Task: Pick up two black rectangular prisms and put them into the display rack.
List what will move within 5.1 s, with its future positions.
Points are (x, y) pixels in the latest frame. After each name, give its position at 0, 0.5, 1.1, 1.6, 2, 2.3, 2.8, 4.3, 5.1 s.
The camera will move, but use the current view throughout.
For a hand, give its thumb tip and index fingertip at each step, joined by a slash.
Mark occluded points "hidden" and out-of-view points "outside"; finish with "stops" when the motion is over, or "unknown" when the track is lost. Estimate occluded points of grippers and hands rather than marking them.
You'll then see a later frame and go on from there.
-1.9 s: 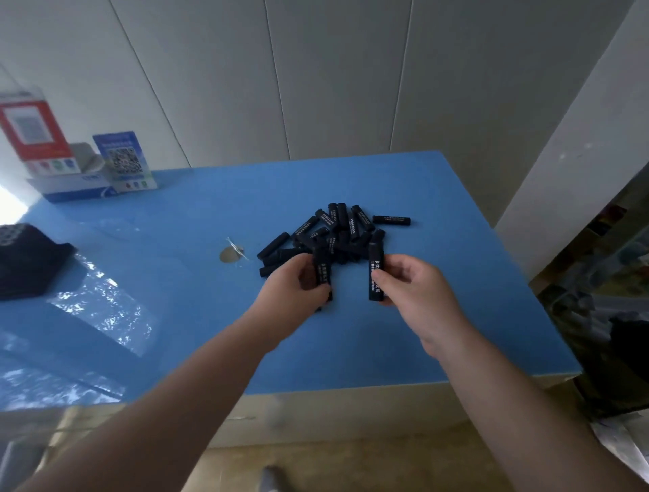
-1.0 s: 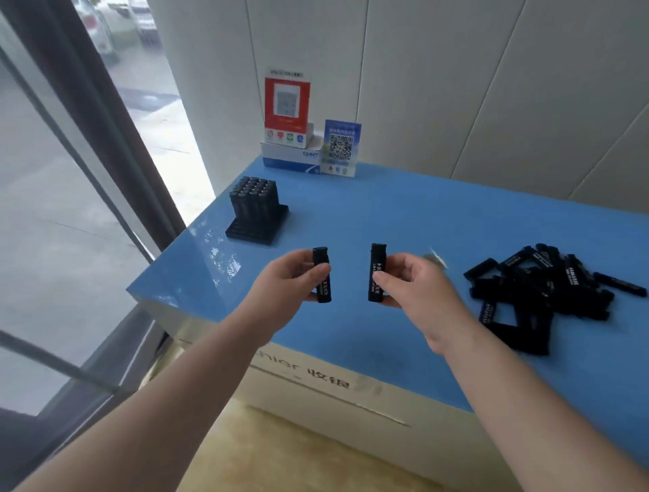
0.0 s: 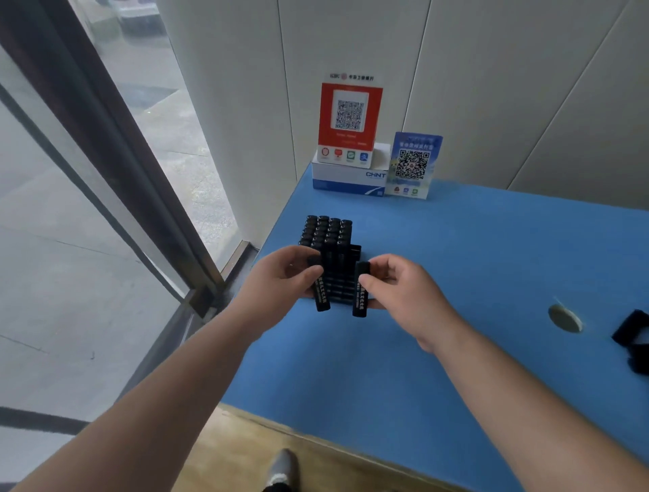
black rectangular lighter: (320, 288) (315, 239) (319, 240) (323, 242) (325, 243) hidden hidden hidden hidden
black rectangular lighter: (361, 289) (345, 258) (343, 252) (336, 254) (335, 249) hidden hidden hidden hidden
left hand: (318, 266)/(322, 256) (325, 242)/(330, 230) (328, 250)/(326, 250) (323, 253)/(328, 252) (323, 248)/(330, 231) (356, 261)/(367, 246) (488, 405)/(507, 354) outside outside
right hand: (361, 276)/(360, 274) (357, 257)/(355, 253) (356, 255)/(352, 250) (347, 263)/(345, 254) (355, 283)/(358, 274) (408, 309)/(414, 298) outside outside outside

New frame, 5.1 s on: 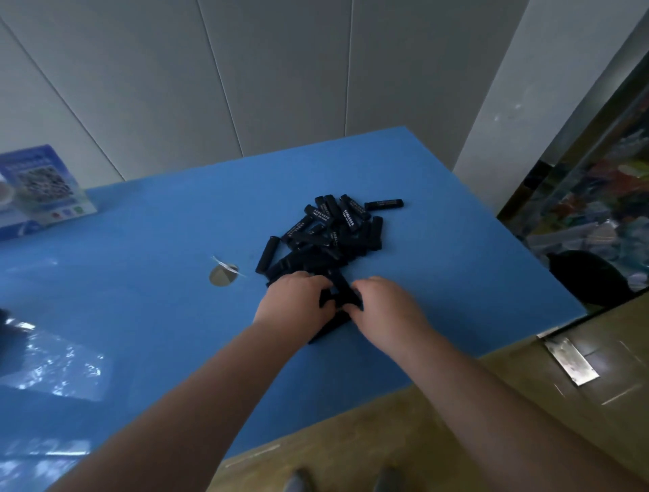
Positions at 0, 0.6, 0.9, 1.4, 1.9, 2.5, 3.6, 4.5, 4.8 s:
black rectangular lighter: hidden (297, 275) (333, 254) (262, 257) (101, 359) outside outside outside outside
black rectangular lighter: (348, 297) (361, 278) (386, 261) (355, 261) (208, 315) outside outside outside outside
left hand: (333, 297)/(331, 283) (308, 271)/(305, 279) (328, 263)/(332, 259) (280, 270)/(284, 271) (129, 359)/(118, 349) outside outside outside outside
right hand: (344, 303)/(358, 304) (376, 283)/(379, 301) (394, 264)/(392, 281) (352, 268)/(349, 271) (210, 328)/(207, 328) outside outside outside outside

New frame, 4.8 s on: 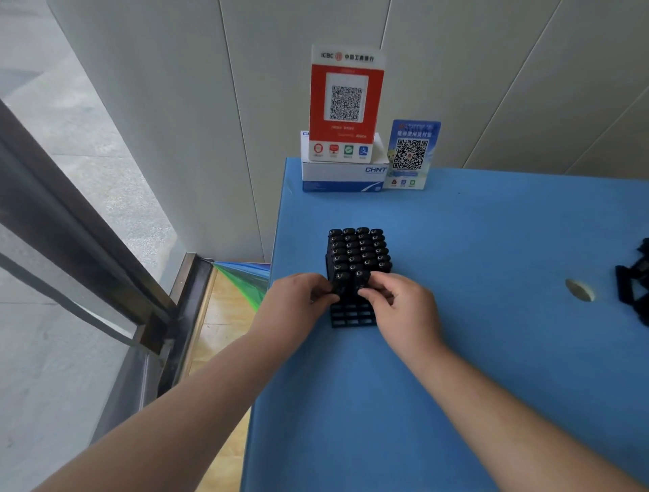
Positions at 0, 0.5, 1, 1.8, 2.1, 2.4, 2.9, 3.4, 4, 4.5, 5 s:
left hand: (334, 295)/(330, 293) (332, 295)/(330, 292) (338, 294)/(330, 298) outside outside outside outside outside outside outside outside
right hand: (363, 290)/(362, 285) (361, 292)/(355, 285) (367, 294)/(368, 288) outside outside outside outside outside outside outside outside

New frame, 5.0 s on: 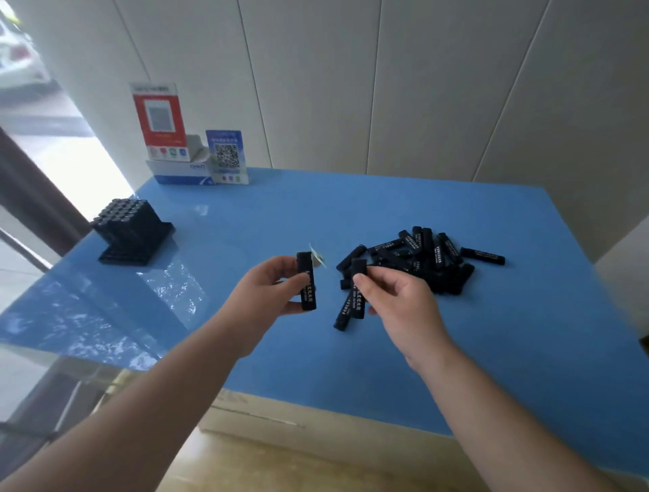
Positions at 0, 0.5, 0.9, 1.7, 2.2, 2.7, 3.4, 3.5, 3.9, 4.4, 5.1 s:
black rectangular lighter: (306, 281) (152, 297) (55, 298) (74, 231) (111, 224) hidden hidden hidden hidden hidden hidden
black rectangular lighter: (358, 288) (184, 291) (73, 301) (113, 229) (120, 226) (122, 226) (135, 235) (135, 235) hidden hidden hidden
left hand: (303, 279)/(312, 274) (141, 299)/(148, 289) (43, 296)/(50, 283) (67, 225)/(68, 213) (107, 225)/(111, 218) (111, 232)/(110, 229) (104, 231)/(111, 221) (104, 230)/(110, 216) (127, 242)/(140, 226) (188, 320)/(211, 288) (307, 358)/(322, 322)
right hand: (357, 276)/(351, 273) (179, 280)/(178, 274) (72, 291)/(69, 288) (114, 224)/(110, 220) (122, 222)/(118, 217) (126, 225)/(115, 220) (136, 238)/(133, 230) (140, 243)/(146, 233) (164, 263)/(172, 255) (233, 385)/(265, 366) (356, 445)/(391, 426)

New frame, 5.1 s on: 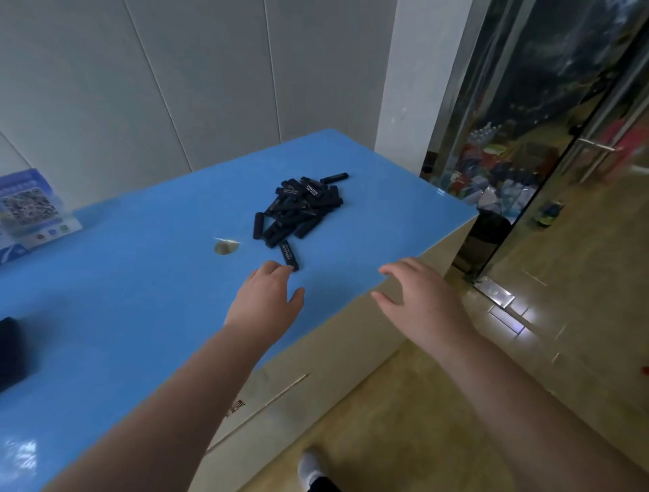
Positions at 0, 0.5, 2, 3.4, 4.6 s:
black rectangular lighter: (289, 256) (291, 250) (264, 188) (81, 368) outside
black rectangular lighter: hidden hidden (303, 174) (135, 315) outside
left hand: (301, 285)/(288, 262) (293, 251)/(286, 252) (262, 179)/(263, 177) (73, 361)/(61, 346) outside
right hand: (374, 288)/(380, 266) (350, 236)/(352, 225) (311, 178)/(308, 174) (118, 304)/(110, 301) outside

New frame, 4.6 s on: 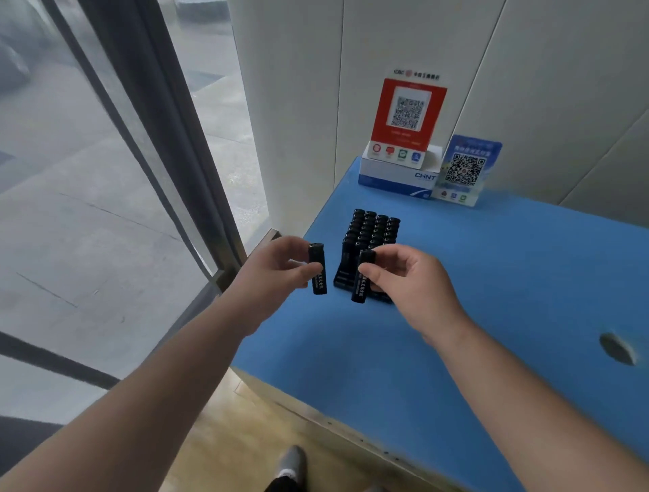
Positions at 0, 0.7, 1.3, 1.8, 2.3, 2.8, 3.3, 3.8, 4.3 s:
black rectangular lighter: (317, 269) (343, 257) (345, 253) (344, 252) (347, 255) (347, 255) hidden hidden hidden
black rectangular lighter: (363, 276) (374, 261) (364, 256) (365, 257) (362, 259) (360, 259) hidden hidden hidden
left hand: (317, 266)/(318, 255) (340, 260)/(344, 252) (341, 254)/(342, 251) (342, 255)/(338, 249) (342, 258)/(343, 253) (343, 261)/(331, 246) (411, 282)/(423, 254) outside outside
right hand: (361, 266)/(366, 259) (374, 262)/(377, 255) (363, 258)/(363, 250) (364, 259)/(365, 253) (360, 261)/(363, 253) (359, 266)/(364, 258) (483, 326)/(504, 306) outside outside

